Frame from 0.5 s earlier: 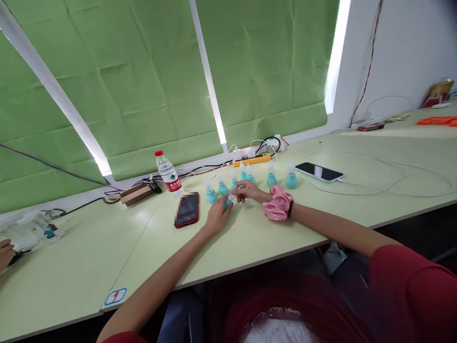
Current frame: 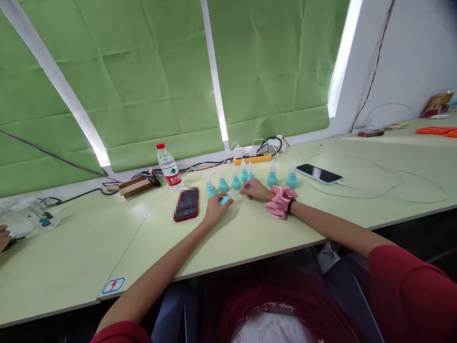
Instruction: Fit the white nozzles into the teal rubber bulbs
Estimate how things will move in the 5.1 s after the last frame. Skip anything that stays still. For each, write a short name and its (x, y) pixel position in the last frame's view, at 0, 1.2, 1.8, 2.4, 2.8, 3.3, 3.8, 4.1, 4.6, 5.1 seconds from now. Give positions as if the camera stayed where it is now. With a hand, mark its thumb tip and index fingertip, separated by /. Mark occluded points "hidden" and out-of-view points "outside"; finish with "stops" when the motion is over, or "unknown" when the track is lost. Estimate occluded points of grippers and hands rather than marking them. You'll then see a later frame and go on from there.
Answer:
right hand: (239, 188)/(244, 190) (232, 198)/(230, 199) (231, 198)/(230, 200) (231, 197)/(229, 194) (231, 196)/(230, 198) (233, 196)/(232, 198) (235, 193)/(234, 194) (238, 199)/(239, 204) (231, 191)/(241, 199) unknown

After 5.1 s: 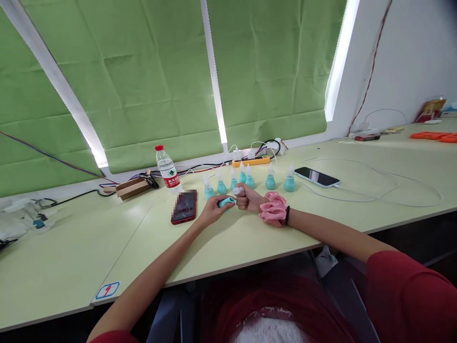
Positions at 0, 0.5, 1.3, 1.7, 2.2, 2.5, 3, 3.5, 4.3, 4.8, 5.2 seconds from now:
teal rubber bulb: hidden hidden hidden (247, 183) (239, 192) (238, 191) (243, 188) (243, 198) stops
left hand: (234, 203)/(235, 202) (223, 198)/(222, 193) (206, 184)/(207, 176) (205, 181)/(201, 174) (222, 190)/(220, 185) (221, 189)/(218, 187) (232, 210)/(232, 212) (228, 197)/(229, 191) (225, 198)/(228, 197) (224, 195)/(225, 194) (224, 194)/(224, 194)

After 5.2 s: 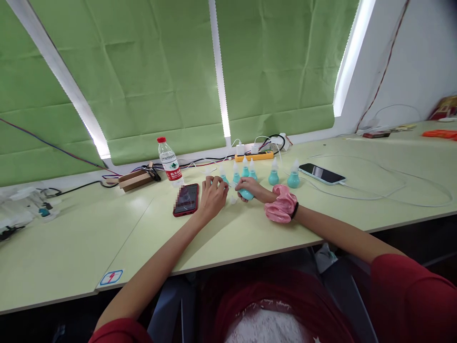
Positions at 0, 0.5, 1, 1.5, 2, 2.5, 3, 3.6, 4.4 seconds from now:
teal rubber bulb: (219, 198) (219, 198) (219, 198) (219, 198) (219, 198) (219, 198) (220, 197) (208, 192) (209, 195)
teal rubber bulb: (246, 193) (245, 192) (238, 199) (239, 203) (244, 189) (245, 186) (241, 186) (221, 186) (223, 189)
left hand: (226, 188)/(227, 188) (224, 195)/(227, 198) (230, 191)/(225, 202) (231, 192)/(221, 207) (217, 179)/(214, 193) (213, 186)/(211, 188) (212, 193)/(220, 187) (210, 189)/(206, 189) (209, 191)/(206, 191)
right hand: (235, 189)/(240, 187) (236, 192)/(239, 187) (229, 207)/(230, 206) (231, 215)/(233, 211) (237, 196)/(239, 196) (238, 181)/(238, 181) (238, 180)/(238, 179) (219, 182)/(219, 179) (223, 187)/(225, 185)

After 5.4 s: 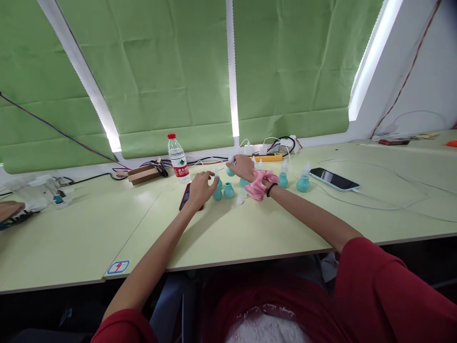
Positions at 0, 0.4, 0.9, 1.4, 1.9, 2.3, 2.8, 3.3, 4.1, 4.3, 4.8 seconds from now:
teal rubber bulb: hidden (251, 197) (255, 193) (257, 189) (260, 181) (260, 183) (257, 194) (253, 202) (253, 205) (253, 205) (257, 199)
white nozzle: hidden (239, 192) (247, 191) (249, 188) (252, 181) (252, 182) (249, 188) (246, 191) stops
left hand: (218, 178)/(216, 177) (241, 195)/(239, 186) (241, 197)/(238, 190) (234, 205)/(238, 199) (243, 198)/(248, 200) (247, 201)/(253, 199) (247, 196)/(246, 198) (242, 192)/(242, 195) (240, 194)/(241, 196) (240, 194)/(242, 195) (240, 190)/(238, 194)

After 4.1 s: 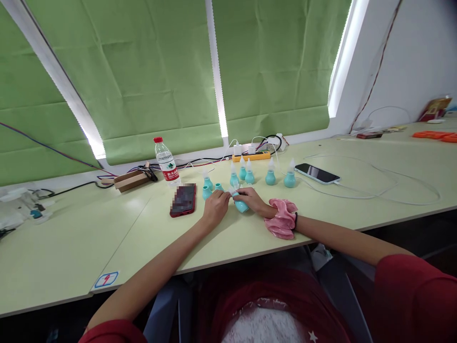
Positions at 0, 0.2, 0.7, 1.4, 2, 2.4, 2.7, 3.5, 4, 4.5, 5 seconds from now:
teal rubber bulb: (241, 205) (242, 205) (245, 199) (249, 188) (241, 202) (242, 207) (242, 192) (234, 197) (225, 197) (214, 195) (213, 196)
white nozzle: (233, 193) (234, 193) (234, 192) (242, 179) (228, 201) (223, 192) hidden hidden hidden hidden hidden
left hand: (229, 195)/(230, 197) (229, 195)/(231, 196) (228, 191)/(226, 196) (230, 200)/(235, 198) (232, 195)/(224, 205) (222, 185)/(212, 196) (224, 195)/(222, 195) (228, 201)/(231, 195) (227, 204)/(227, 196) (215, 201)/(214, 191) (216, 197)/(214, 191)
right hand: (234, 197)/(235, 201) (235, 198)/(236, 201) (237, 192)/(236, 197) (244, 180)/(240, 183) (234, 210)/(239, 210) (233, 212)/(235, 214) (233, 192)/(237, 195) (232, 192)/(230, 192) (231, 193)/(232, 187) (255, 180)/(259, 182) (260, 196)/(254, 193)

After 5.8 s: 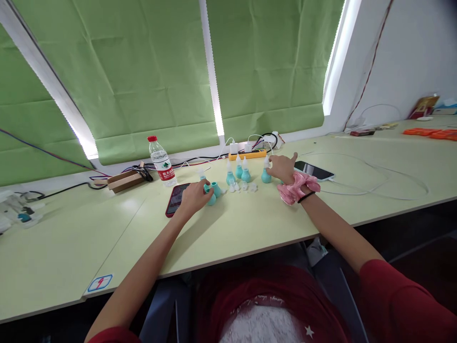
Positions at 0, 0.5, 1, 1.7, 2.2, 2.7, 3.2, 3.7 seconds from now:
teal rubber bulb: (266, 176) (257, 170) (235, 194) (239, 193) (237, 195) (238, 194) (235, 198) (235, 196)
left hand: (211, 190)/(209, 187) (213, 185)/(210, 184) (222, 186)/(219, 209) (223, 197)/(216, 201) (227, 201)/(226, 208) (223, 200)/(224, 194) (229, 196)/(229, 194) (225, 195)/(226, 196)
right hand: (268, 168)/(271, 163) (257, 162)/(259, 162) (227, 196)/(222, 188) (227, 198)/(226, 192) (232, 198)/(234, 195) (233, 196)/(231, 189) (232, 201)/(227, 200) (232, 199)/(226, 194)

